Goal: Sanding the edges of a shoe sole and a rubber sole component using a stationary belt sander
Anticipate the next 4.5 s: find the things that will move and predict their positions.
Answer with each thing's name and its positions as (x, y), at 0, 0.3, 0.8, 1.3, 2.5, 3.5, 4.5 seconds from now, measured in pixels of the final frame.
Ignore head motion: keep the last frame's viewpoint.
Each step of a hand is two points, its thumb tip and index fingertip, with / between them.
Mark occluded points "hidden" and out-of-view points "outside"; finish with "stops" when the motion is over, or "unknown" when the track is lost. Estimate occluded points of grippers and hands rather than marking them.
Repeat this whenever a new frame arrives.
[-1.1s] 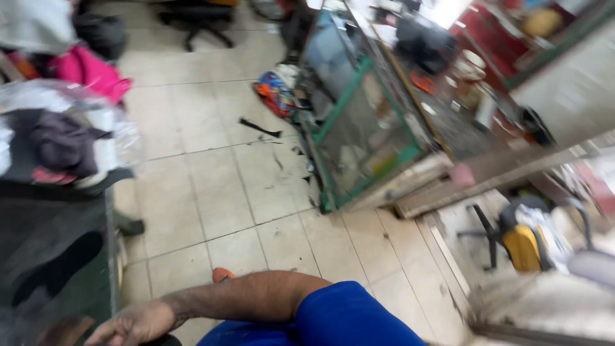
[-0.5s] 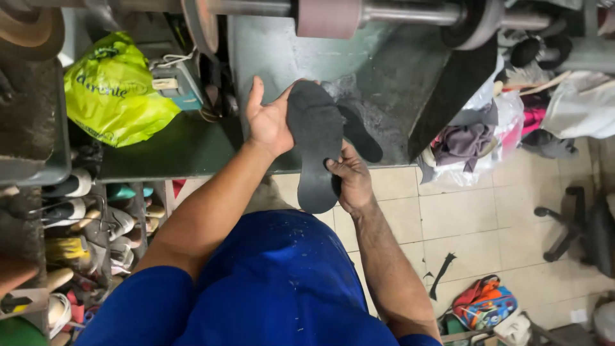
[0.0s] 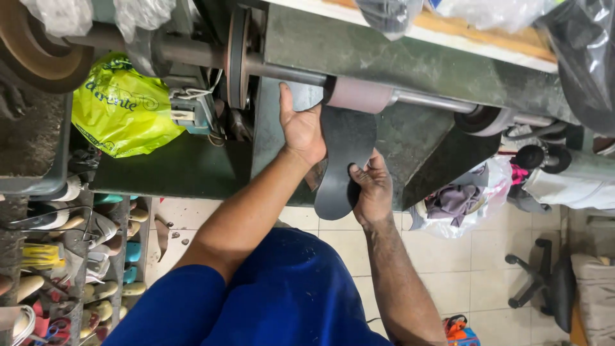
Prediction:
black rubber shoe sole: (344, 154) (342, 144) (337, 132) (346, 167) (348, 156) (322, 141) (327, 158)
left hand: (270, 82)/(314, 74) (276, 86)/(334, 74) (261, 74)/(309, 63) (278, 116)/(338, 100) (272, 108)/(339, 91) (322, 132)/(305, 98) (312, 180)/(294, 152)
right hand: (352, 164)/(359, 146) (350, 151)/(356, 132) (346, 141)/(353, 117) (353, 191)/(358, 170) (351, 174)/(355, 158) (398, 123)/(346, 95) (410, 141)/(359, 102)

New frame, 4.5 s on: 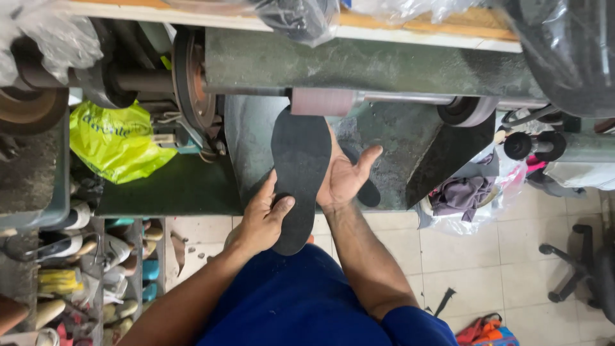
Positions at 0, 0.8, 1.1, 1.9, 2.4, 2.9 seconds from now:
black rubber shoe sole: (300, 175) (316, 159) (326, 136) (306, 149) (302, 140) (299, 148)
left hand: (289, 198)/(272, 170) (308, 178)/(292, 144) (314, 144)/(301, 128) (257, 102)/(298, 91) (299, 149)/(300, 114) (296, 165)/(315, 132)
right hand: (382, 149)/(321, 116) (381, 144)/(335, 118) (381, 125)/(337, 100) (305, 137)/(313, 127) (291, 153)/(297, 128) (303, 183)/(307, 165)

